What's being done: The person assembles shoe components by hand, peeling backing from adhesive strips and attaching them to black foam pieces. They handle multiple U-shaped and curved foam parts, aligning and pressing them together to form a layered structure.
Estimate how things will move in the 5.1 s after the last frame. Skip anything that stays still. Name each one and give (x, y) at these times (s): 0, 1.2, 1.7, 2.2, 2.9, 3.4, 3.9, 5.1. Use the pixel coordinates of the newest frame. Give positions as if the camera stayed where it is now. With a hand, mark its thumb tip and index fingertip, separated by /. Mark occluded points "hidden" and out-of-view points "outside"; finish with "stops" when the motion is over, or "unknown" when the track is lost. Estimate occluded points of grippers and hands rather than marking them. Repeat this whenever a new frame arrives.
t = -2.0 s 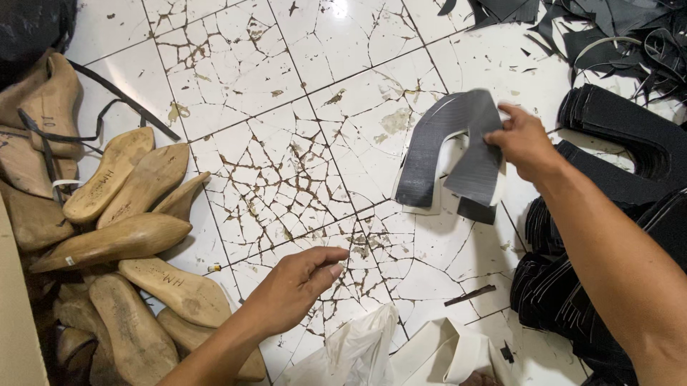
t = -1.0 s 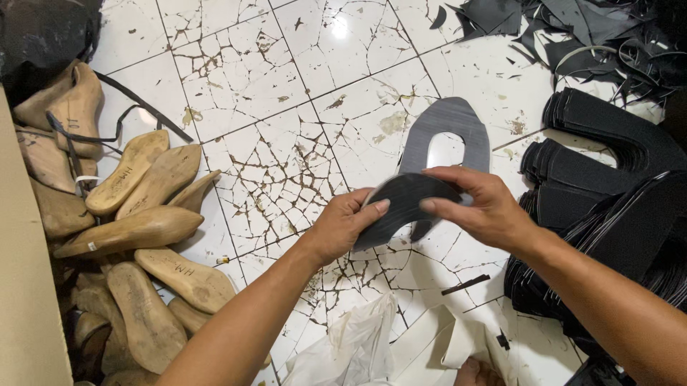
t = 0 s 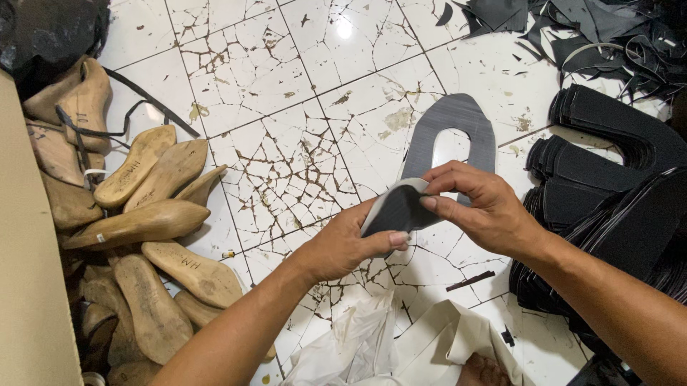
grey U-shaped shoe piece with white backing: (399, 207) (457, 124) (455, 126) (464, 112) (454, 122) stops
black U-shaped foam piece: hidden hidden hidden hidden hidden (660, 233) hidden (390, 228)
left hand: (396, 226)/(409, 214) (414, 179)/(402, 156) (434, 188)/(405, 173) (424, 166)/(409, 155) (395, 191)/(390, 168) (370, 211)/(365, 193) (365, 222)/(362, 205) (380, 241)/(376, 214)
right hand: (428, 206)/(422, 199) (472, 156)/(490, 123) (470, 161)/(473, 154) (481, 152)/(482, 146) (521, 169)/(530, 150) (625, 190)/outside unknown

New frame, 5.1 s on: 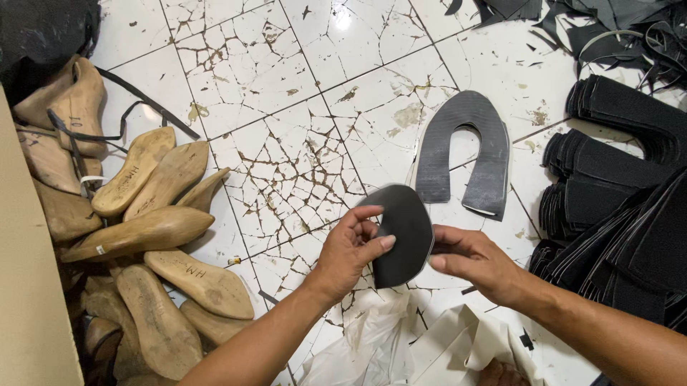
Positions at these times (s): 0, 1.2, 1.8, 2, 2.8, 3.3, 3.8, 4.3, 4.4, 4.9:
black U-shaped foam piece: (401, 231) (412, 261) (412, 280) (414, 283) (416, 287) stops
left hand: (391, 245)/(386, 215) (414, 253)/(418, 255) (412, 272)/(416, 283) (411, 274)/(416, 286) (411, 281)/(412, 296) (410, 281)/(410, 294) (411, 288)/(412, 300) (410, 294)/(408, 305) stops
right hand: (431, 261)/(412, 244) (433, 247)/(425, 250) (429, 269)/(423, 275) (429, 276)/(423, 282) (427, 288)/(419, 285) (425, 286)/(419, 287) (424, 285)/(424, 292) (423, 292)/(422, 295) (423, 292)/(420, 297) (424, 292)/(423, 302)

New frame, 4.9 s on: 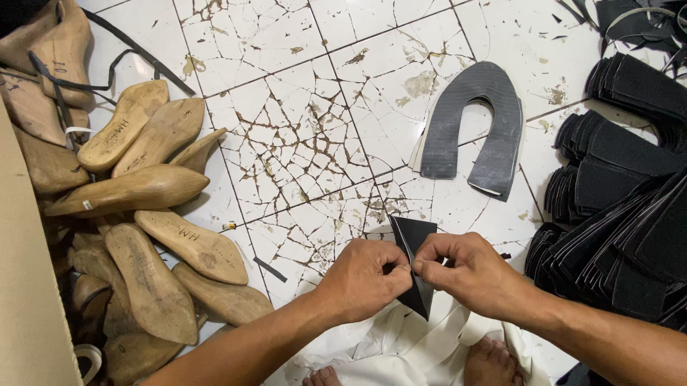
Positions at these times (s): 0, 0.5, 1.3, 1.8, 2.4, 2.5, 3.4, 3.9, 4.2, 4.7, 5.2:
black U-shaped foam piece: (414, 265) (417, 269) (416, 254) (414, 250) (409, 256) (403, 248) (401, 215) (384, 207) (384, 206) (383, 205) (389, 205)
left hand: (405, 273)/(401, 279) (406, 281)/(401, 287) (406, 283)/(394, 286) (400, 276)/(386, 281) (396, 266)/(394, 272) (386, 250)/(389, 259) (390, 227)/(383, 185) (396, 247)/(405, 244) (400, 260)/(406, 248) (401, 270)/(404, 257) (402, 273)/(405, 260)
right hand: (421, 268)/(419, 277) (427, 275)/(427, 282) (425, 276)/(425, 282) (417, 269)/(411, 277) (425, 262)/(417, 260) (426, 270)/(411, 254) (416, 269)/(411, 239) (425, 252)/(412, 250) (423, 256)/(412, 262) (423, 264)/(411, 267) (423, 267)/(411, 272)

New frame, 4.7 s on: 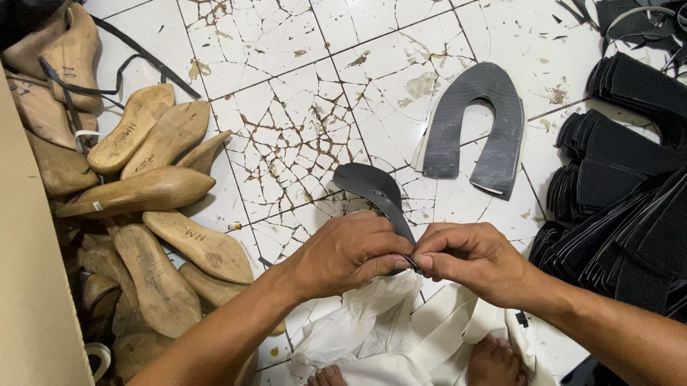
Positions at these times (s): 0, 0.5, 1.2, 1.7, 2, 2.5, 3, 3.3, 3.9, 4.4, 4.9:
left hand: (405, 268)/(408, 255) (406, 271)/(408, 258) (405, 274)/(404, 262) (401, 271)/(397, 260) (399, 271)/(399, 259) (399, 271)/(397, 261) (400, 273)/(398, 263) (401, 275)/(398, 266) (404, 273)/(403, 262) (404, 278)/(402, 264) (405, 284)/(398, 271)
right hand: (427, 262)/(414, 266) (427, 265)/(415, 270) (425, 272)/(421, 276) (423, 271)/(418, 281) (425, 272)/(420, 283) (425, 275)/(420, 284) (427, 277)/(422, 286) (427, 279)/(421, 286) (426, 275)/(422, 282) (424, 273)/(416, 282) (424, 280)/(419, 286)

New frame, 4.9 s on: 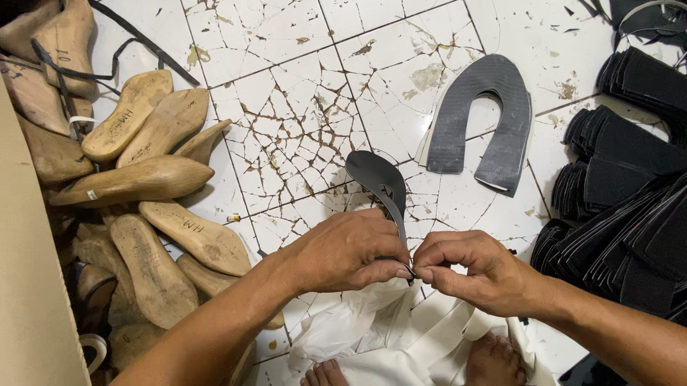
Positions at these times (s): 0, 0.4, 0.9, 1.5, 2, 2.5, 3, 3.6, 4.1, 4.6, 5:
black U-shaped foam piece: (392, 197) (391, 197) (390, 197) (391, 197) (390, 197) (384, 188) (353, 185) (387, 176) (404, 192) (379, 193) (372, 208)
left hand: (407, 281)/(400, 267) (406, 282)/(399, 269) (405, 284)/(396, 273) (405, 288)/(399, 277) (404, 285)/(395, 276) (417, 263)/(402, 233) (367, 232)/(356, 227) (361, 238)/(344, 211) (395, 246)/(373, 191) (395, 220)/(395, 194) (390, 218)/(399, 211)
right hand: (426, 277)/(420, 282) (424, 280)/(418, 282) (422, 284)/(418, 283) (426, 286)/(419, 287) (422, 285)/(419, 285) (435, 258)/(432, 264) (416, 227)/(415, 231) (394, 252)/(390, 225) (425, 208)/(417, 204) (418, 225)/(402, 223) (412, 221)/(400, 226)

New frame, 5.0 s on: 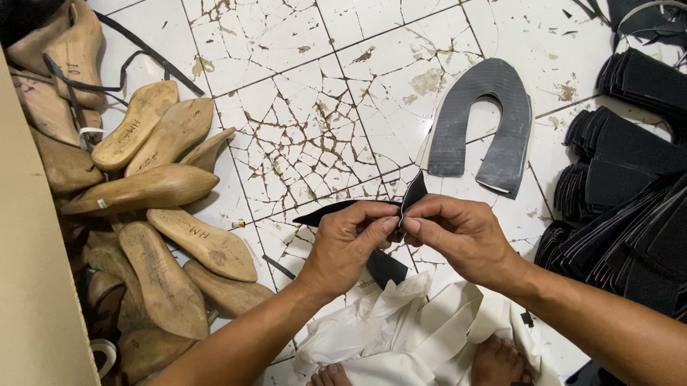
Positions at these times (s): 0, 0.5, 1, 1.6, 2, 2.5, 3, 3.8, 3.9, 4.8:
black U-shaped foam piece: (374, 212) (371, 207) (371, 202) (372, 192) stops
left hand: (392, 222)/(401, 214) (390, 215)/(398, 209) (391, 215)/(400, 209) (389, 205)/(393, 205) (392, 205)/(392, 205) (394, 203)/(395, 206) (393, 204)/(395, 206) (395, 204)/(396, 207) (396, 204)/(397, 208) (399, 217)/(400, 215)

